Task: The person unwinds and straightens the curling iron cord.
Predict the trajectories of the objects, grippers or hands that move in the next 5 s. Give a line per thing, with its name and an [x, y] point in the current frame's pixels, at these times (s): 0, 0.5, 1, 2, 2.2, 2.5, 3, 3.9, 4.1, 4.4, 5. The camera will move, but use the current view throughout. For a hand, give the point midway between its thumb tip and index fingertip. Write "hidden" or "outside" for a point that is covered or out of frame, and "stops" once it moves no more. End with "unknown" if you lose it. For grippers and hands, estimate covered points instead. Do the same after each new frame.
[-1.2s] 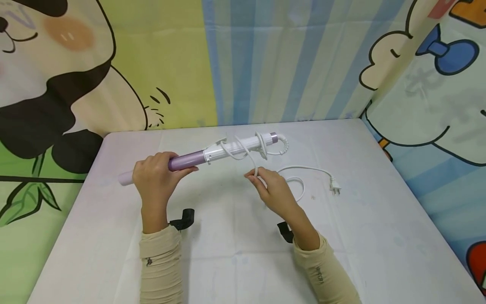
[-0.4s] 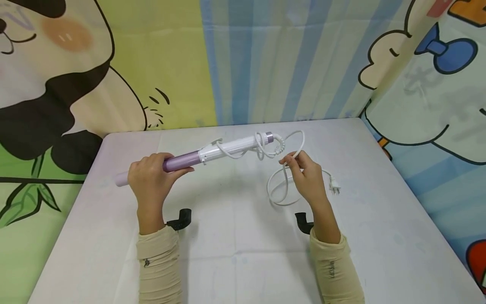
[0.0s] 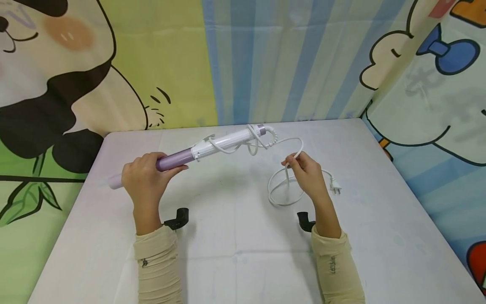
purple and white curling iron: [190, 155] [188, 155] [197, 156] [199, 158] [200, 158] [195, 157] [187, 154] [196, 155] [200, 156] stops
left hand: [171, 161] [169, 161] [178, 162] [181, 163] [181, 163] [176, 162] [168, 161] [176, 161] [180, 161] stops
right hand: [286, 159] [298, 154] [272, 159] [270, 165] [273, 164] [282, 161] [290, 156] [265, 157] [260, 159] [253, 164] [263, 166]

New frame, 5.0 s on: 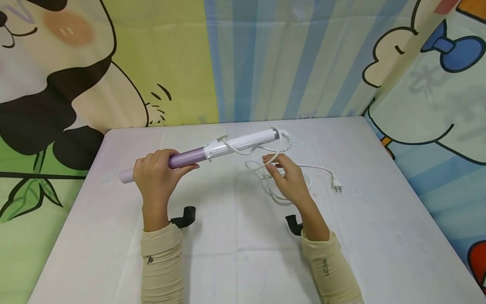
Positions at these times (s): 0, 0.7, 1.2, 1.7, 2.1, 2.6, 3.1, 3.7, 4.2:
purple and white curling iron: [202, 155] [199, 154] [196, 154] [192, 151] [189, 151] [196, 153] [195, 154] [200, 158] hidden
white power cord with plug: [279, 170] [282, 170] [281, 170] [278, 170] [267, 173] [265, 174] [265, 172] [284, 166] hidden
left hand: [182, 160] [180, 160] [177, 160] [173, 158] [170, 157] [177, 158] [176, 160] [181, 162] unknown
right hand: [264, 165] [278, 158] [279, 158] [267, 170] [263, 179] [248, 191] [258, 181] [288, 157] unknown

